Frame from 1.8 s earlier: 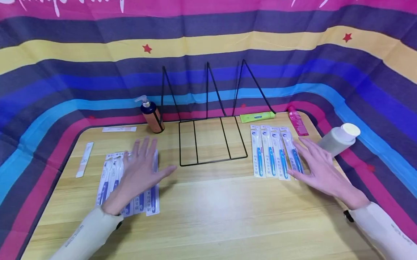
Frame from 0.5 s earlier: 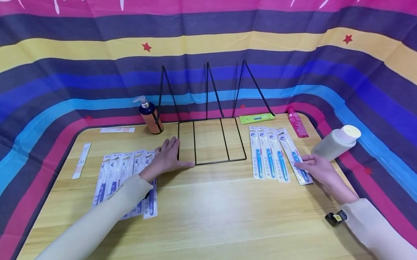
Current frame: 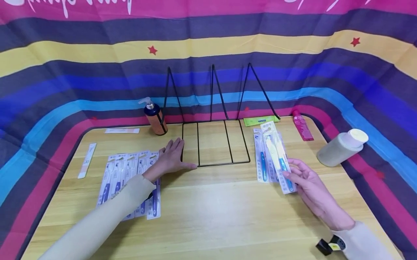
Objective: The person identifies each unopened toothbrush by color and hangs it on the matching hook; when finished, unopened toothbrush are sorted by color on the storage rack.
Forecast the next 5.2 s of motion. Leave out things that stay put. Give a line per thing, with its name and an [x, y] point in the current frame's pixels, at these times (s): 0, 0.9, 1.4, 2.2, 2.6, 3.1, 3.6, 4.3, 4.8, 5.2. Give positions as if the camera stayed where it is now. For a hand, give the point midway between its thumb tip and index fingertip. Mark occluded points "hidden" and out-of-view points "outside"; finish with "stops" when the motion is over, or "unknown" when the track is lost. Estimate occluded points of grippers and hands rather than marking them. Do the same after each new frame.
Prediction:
packaged blue toothbrush: [278, 157] [230, 138] [221, 119] [210, 93] stops
packaged blue toothbrush: [283, 158] [283, 158] [283, 158] [283, 158] [283, 158] [283, 158] [282, 160] [284, 158] [246, 149] [234, 135]
right hand: [287, 167] [241, 152] [226, 133] [216, 105] [240, 112] [282, 148] [287, 159] [287, 157] [251, 158] [238, 145]

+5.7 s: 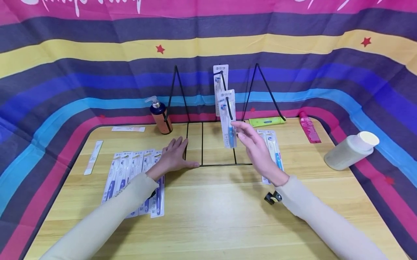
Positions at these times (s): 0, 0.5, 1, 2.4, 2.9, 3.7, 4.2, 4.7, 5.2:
packaged blue toothbrush: [228, 119] [221, 98] [220, 97] [220, 97] [220, 97] [220, 97] [220, 97] [220, 97] hidden
packaged blue toothbrush: [275, 152] [275, 152] [275, 152] [280, 158] [286, 157] [250, 137] [236, 134] [227, 111] [225, 102]
right hand: [236, 128] [228, 105] [246, 111] [282, 160] [285, 156] [249, 148] [236, 145] [226, 122] [231, 114]

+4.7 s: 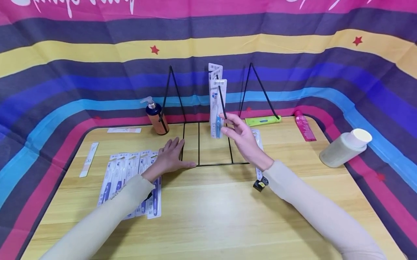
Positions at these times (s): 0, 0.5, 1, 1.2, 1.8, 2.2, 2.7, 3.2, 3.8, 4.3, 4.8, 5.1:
packaged blue toothbrush: [218, 109] [217, 101] [215, 100] [215, 100] [215, 100] [215, 100] [215, 100] [215, 100] [215, 100] [215, 100] hidden hidden
packaged blue toothbrush: [258, 142] [258, 142] [258, 142] [258, 142] [260, 156] [264, 156] [255, 149] [249, 137] [229, 140] [221, 122] [217, 107] [218, 107]
right hand: [222, 121] [226, 113] [258, 132] [263, 147] [263, 159] [266, 158] [258, 155] [253, 154] [235, 155] [225, 137] [222, 122] [230, 126]

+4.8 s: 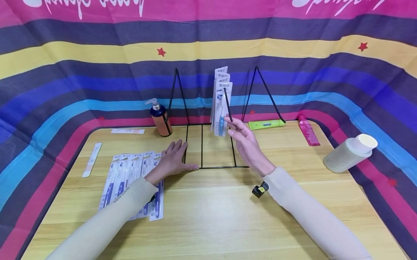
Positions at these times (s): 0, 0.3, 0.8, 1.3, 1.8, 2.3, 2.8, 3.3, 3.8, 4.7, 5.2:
packaged purple toothbrush: [110, 185] [110, 185] [110, 185] [110, 185] [110, 185] [110, 185] [108, 190] [104, 189] [113, 169] [161, 151] [169, 142]
right hand: [227, 124] [235, 128] [244, 149] [248, 152] [246, 153] unknown

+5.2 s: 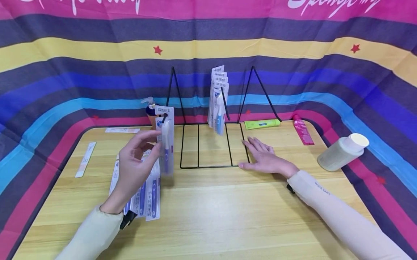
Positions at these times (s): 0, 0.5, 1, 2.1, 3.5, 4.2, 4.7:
packaged purple toothbrush: [166, 141] [170, 117] [174, 98] [177, 93] stops
packaged purple toothbrush: [122, 184] [122, 184] [122, 184] [122, 184] [116, 188] [127, 165] [151, 151]
left hand: [156, 139] [162, 122] [168, 101] [128, 131] [108, 179] [115, 161] [142, 159]

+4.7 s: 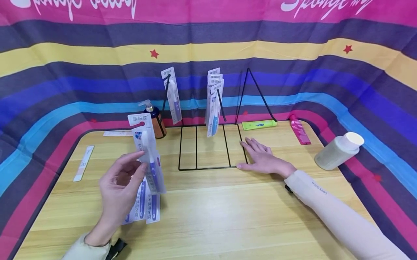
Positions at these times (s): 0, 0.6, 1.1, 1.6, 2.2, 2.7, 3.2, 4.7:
packaged purple toothbrush: [148, 153] [166, 147] [169, 117] [172, 102] stops
packaged purple toothbrush: [128, 216] [128, 216] [128, 216] [128, 216] [128, 216] [128, 216] [129, 190] [150, 152]
left hand: [139, 161] [158, 152] [162, 124] [167, 109] [147, 137] [131, 171] [127, 181] [141, 163]

